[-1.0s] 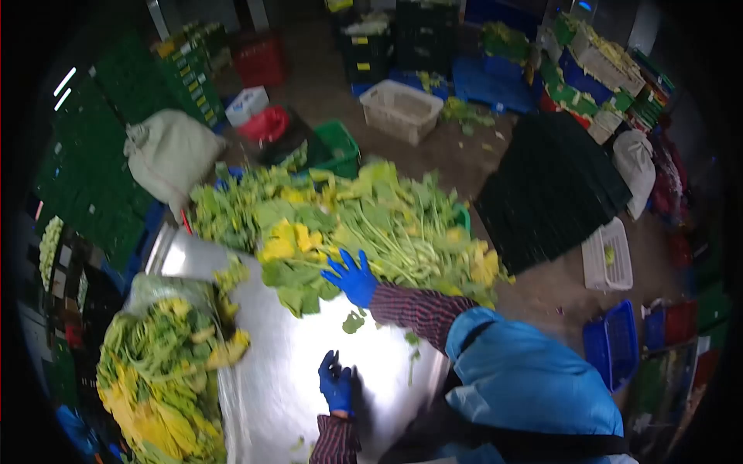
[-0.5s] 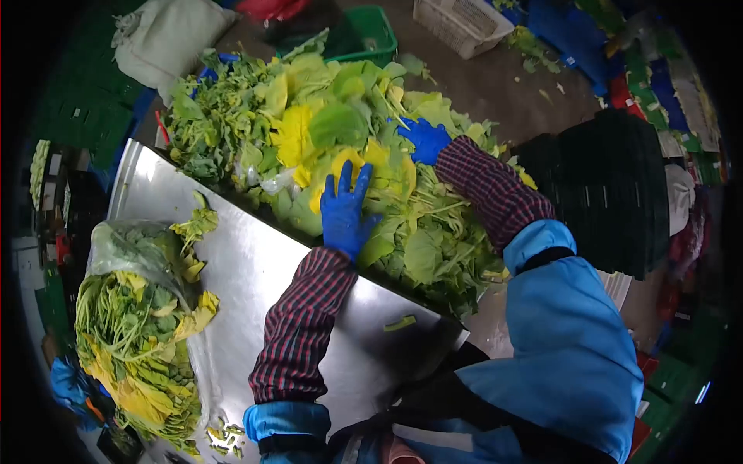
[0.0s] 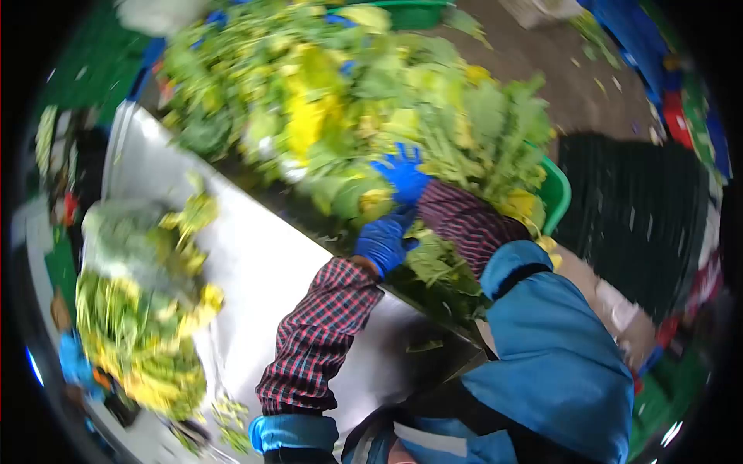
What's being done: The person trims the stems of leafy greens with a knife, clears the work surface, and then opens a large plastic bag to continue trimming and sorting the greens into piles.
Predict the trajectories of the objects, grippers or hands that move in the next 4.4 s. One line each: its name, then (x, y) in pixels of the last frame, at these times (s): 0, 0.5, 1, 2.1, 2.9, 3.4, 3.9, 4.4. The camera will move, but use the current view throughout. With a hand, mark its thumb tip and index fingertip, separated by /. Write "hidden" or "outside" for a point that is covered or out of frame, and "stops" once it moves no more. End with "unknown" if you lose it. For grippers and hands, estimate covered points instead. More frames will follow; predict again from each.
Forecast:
heap of loose leaves and stems: (406, 168) (182, 352) (182, 352) (182, 352) (182, 352) (182, 352) hidden hidden
bunch of broad yellow leaves: (153, 378) (153, 378) (145, 389) (160, 406) (221, 459) (242, 422) outside outside
bunch of long-stemmed greens with yellow leaves: hidden hidden hidden (145, 387) (145, 387) (145, 387) (144, 387) (197, 426)
left hand: (419, 243)/(415, 212) (263, 357)/(249, 343) (166, 400)/(139, 412) (190, 399)/(180, 399) (208, 424)/(195, 424) (164, 381)/(149, 385) (163, 387)/(152, 385) (218, 421)/(212, 411)
right hand: (391, 197)/(373, 164) (286, 213)/(276, 196) (140, 374)/(112, 392) (168, 368)/(151, 369) (224, 409)/(206, 403) (288, 373)/(264, 356) (275, 386)/(258, 379) (239, 418)/(232, 410)

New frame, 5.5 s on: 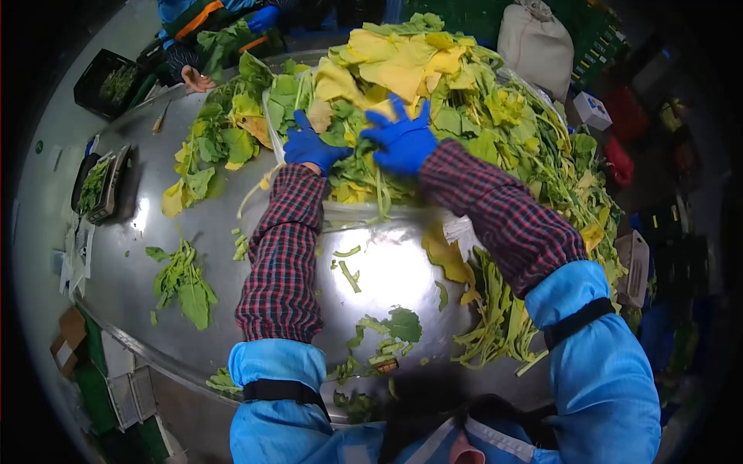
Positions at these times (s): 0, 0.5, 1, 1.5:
bunch of greens with long curved stems: (304, 122) (317, 167) (431, 230) (518, 304)
left hand: (341, 152)/(294, 113) (334, 239)/(330, 226) (446, 326)/(444, 300) (480, 348)/(486, 311)
right hand: (379, 153)/(363, 130) (487, 205)/(462, 182) (509, 214)/(499, 188) (576, 299)/(580, 283)

